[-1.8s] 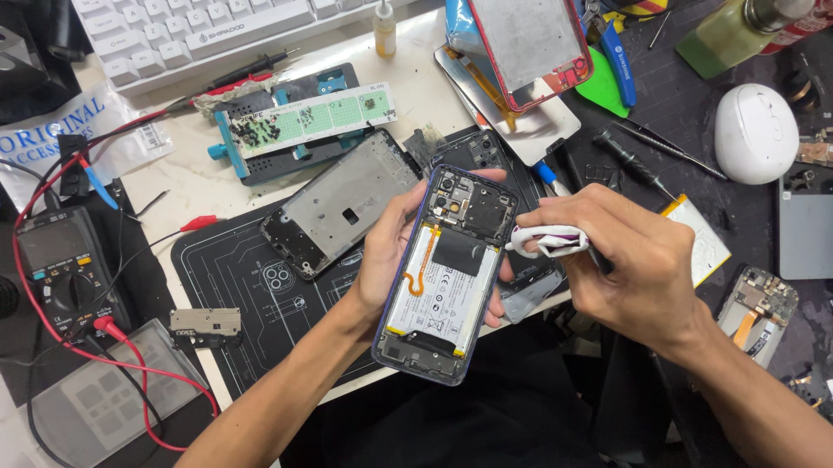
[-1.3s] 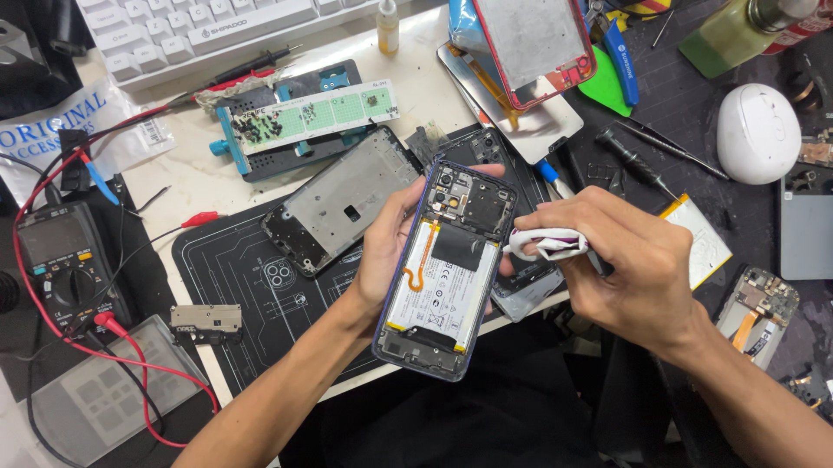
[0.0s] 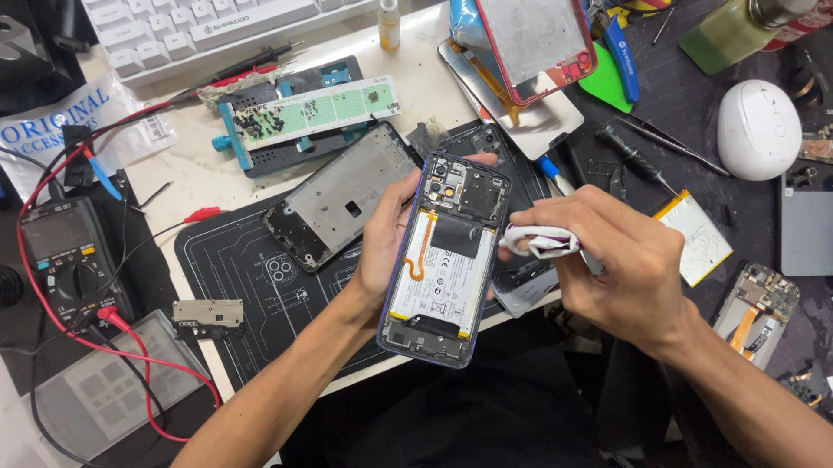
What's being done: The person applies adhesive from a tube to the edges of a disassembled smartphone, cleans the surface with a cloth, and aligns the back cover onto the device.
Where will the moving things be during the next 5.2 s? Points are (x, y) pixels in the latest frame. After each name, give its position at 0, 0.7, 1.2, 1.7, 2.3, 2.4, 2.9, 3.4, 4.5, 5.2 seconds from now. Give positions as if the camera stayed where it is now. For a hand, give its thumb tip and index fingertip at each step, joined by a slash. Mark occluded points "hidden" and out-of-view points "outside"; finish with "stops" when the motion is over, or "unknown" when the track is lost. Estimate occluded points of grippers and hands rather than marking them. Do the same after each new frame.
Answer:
white adhesive tube: (538, 242) (542, 235) (540, 238) (538, 242) (560, 209) (584, 182) (585, 156) (572, 191) (605, 199) (571, 191)
left hand: (419, 170)/(496, 160) (420, 168)/(501, 161) (420, 169)/(498, 159) (419, 168)/(496, 158) (413, 164)/(493, 153) (406, 160)/(489, 150) (400, 154)/(481, 141) (398, 152)/(481, 140) (399, 154)/(481, 142) (392, 161)/(469, 135)
right hand: (549, 242)/(526, 212) (558, 233)/(529, 204) (552, 239)/(528, 210) (552, 244)/(524, 213) (544, 207)/(537, 191) (563, 188)/(558, 154) (602, 142)/(589, 121) (587, 170)/(581, 142) (608, 195)/(606, 181) (561, 222)/(548, 145)

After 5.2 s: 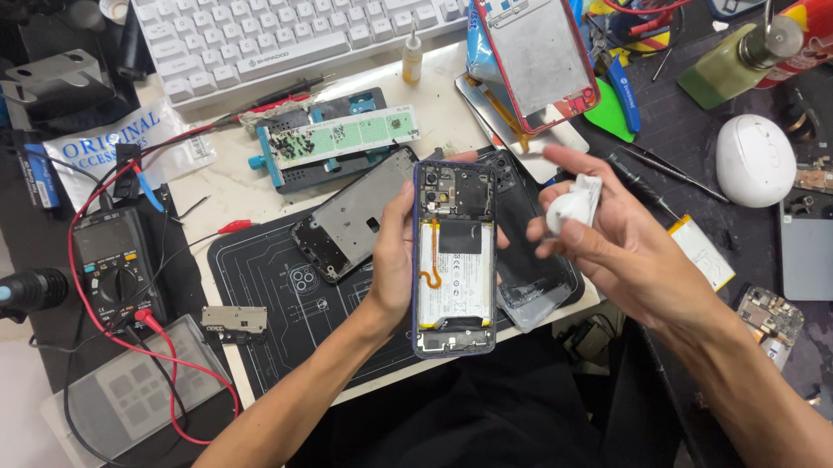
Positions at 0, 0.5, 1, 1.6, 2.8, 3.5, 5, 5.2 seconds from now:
open blue smartphone with exposed battery: (454, 259) (457, 259) (458, 261) (449, 252) (443, 248) (439, 246) (429, 236) (427, 234)
white adhesive tube: (573, 208) (593, 218) (548, 249) (536, 258) (529, 268) (529, 273) (525, 283) (525, 284)
left hand: (407, 178)/(477, 156) (406, 180)/(476, 156) (405, 191)/(475, 158) (392, 187)/(460, 149) (386, 185)/(454, 144) (383, 181)/(449, 142) (367, 170)/(434, 130) (364, 170)/(431, 129)
right hand: (563, 236)/(551, 166) (566, 238)/(596, 212) (507, 266)/(557, 252) (497, 276)/(539, 261) (491, 290)/(547, 272) (490, 293)/(547, 275) (491, 307)/(543, 284) (492, 308)/(541, 285)

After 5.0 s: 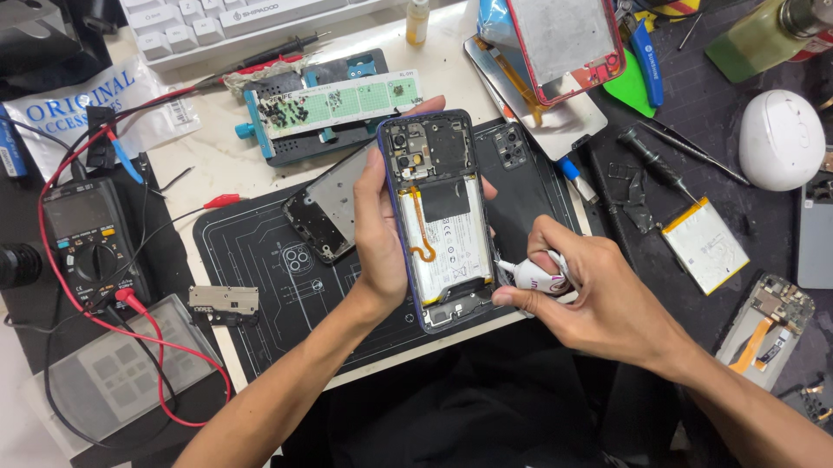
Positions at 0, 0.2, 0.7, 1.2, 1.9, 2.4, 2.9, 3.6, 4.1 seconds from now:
open blue smartphone with exposed battery: (437, 221) (435, 219) (431, 214) (428, 211) (425, 208) stops
white adhesive tube: (538, 276) (537, 276) (536, 279) (534, 282) (533, 289) (530, 295) (525, 299) (520, 287) (520, 276)
left hand: (372, 144)/(449, 101) (369, 144)/(445, 100) (365, 141)/(441, 95) (361, 139)/(435, 92) (355, 135)/(429, 88) (348, 133)/(423, 84) stops
right hand: (499, 299)/(557, 277) (500, 300)/(555, 278) (500, 303)/(550, 278) (499, 308)/(549, 282) (500, 314)/(549, 290) (497, 321)/(542, 294) (490, 327)/(537, 299) (493, 329)/(520, 255) (499, 309)/(497, 214)

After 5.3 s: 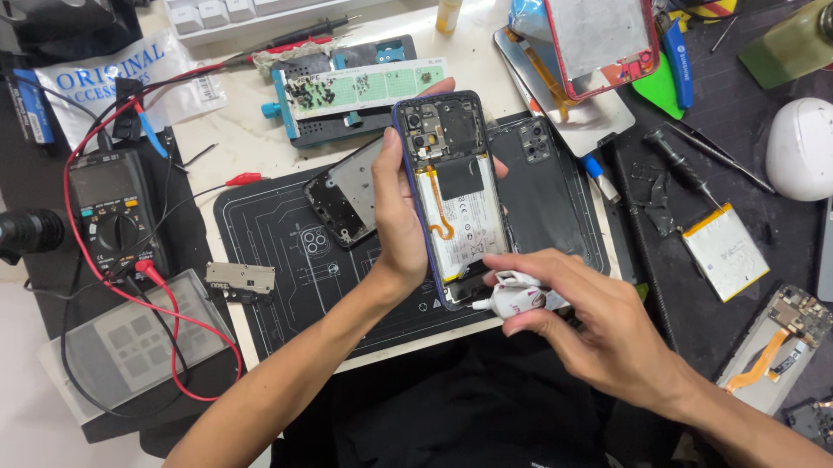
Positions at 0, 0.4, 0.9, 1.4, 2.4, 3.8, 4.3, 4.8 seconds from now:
open blue smartphone with exposed battery: (454, 199) (452, 199) (448, 195) (448, 195) (442, 191) stops
white adhesive tube: (515, 296) (505, 304) (509, 299) (508, 298) (516, 292) (534, 278) (541, 272) (579, 240)
left hand: (390, 131)/(457, 84) (388, 132)/(451, 87) (379, 129)/(443, 81) (378, 128)/(442, 80) (370, 126)/(436, 77) (364, 122)/(431, 71) stops
right hand: (508, 326)/(496, 258) (499, 331)/(491, 270) (504, 323)/(497, 264) (503, 324)/(495, 265) (511, 315)/(506, 259) (534, 297)/(525, 249) (539, 296)/(534, 243) (569, 265)/(569, 206)

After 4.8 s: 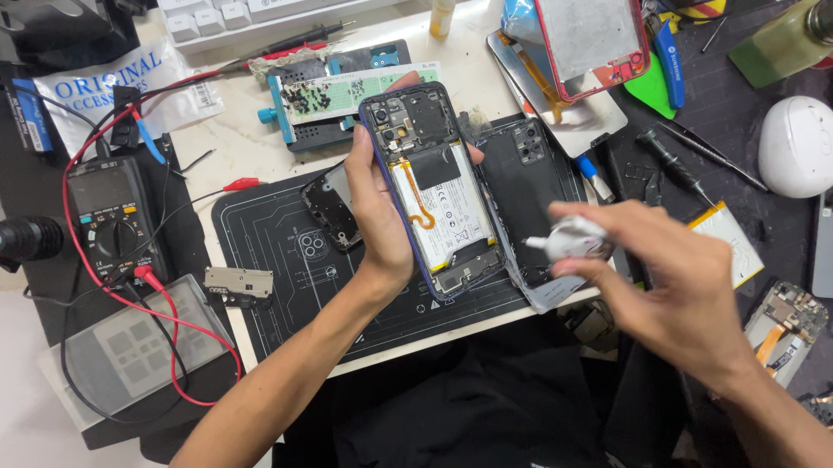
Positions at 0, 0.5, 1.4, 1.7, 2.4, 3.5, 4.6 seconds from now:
open blue smartphone with exposed battery: (432, 191) (503, 276) (516, 295) (516, 294) (513, 290) (510, 286) (507, 280)
white adhesive tube: (574, 241) (597, 203) (574, 192) (571, 193) (562, 200) (550, 213) (537, 230)
left hand: (358, 122)/(425, 74) (481, 183)/(556, 182) (498, 205)/(570, 240) (499, 205)/(568, 244) (497, 201)/(571, 238) (494, 199)/(562, 231) (494, 191)/(563, 192)
right hand: (564, 266)/(563, 206) (590, 229)/(611, 161) (570, 206)/(574, 161) (565, 208)/(570, 163) (558, 214)/(562, 171) (548, 227)/(549, 187) (535, 247)/(537, 201)

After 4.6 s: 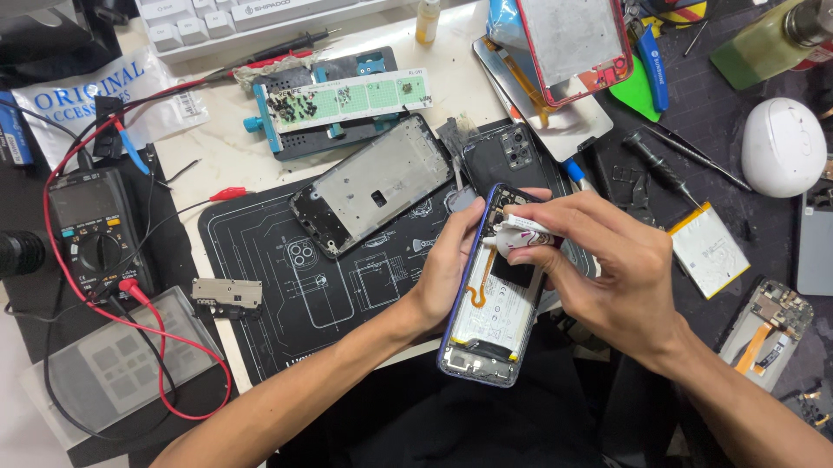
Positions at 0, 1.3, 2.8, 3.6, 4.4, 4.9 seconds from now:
open blue smartphone with exposed battery: (493, 286) (494, 282) (491, 272) (488, 267) stops
white adhesive tube: (521, 237) (508, 259) (491, 295) (482, 311) (475, 332) (471, 346)
left hand: (478, 198)/(547, 197) (474, 192)/(544, 190) (466, 184)/(534, 179) (462, 180)/(531, 172) (456, 176)/(529, 166) (457, 175)/(527, 163)
right hand: (519, 253)/(519, 208) (512, 274)/(506, 228) (497, 308)/(487, 264) (485, 327)/(480, 288) (477, 348)/(469, 304) (477, 363)/(461, 315)

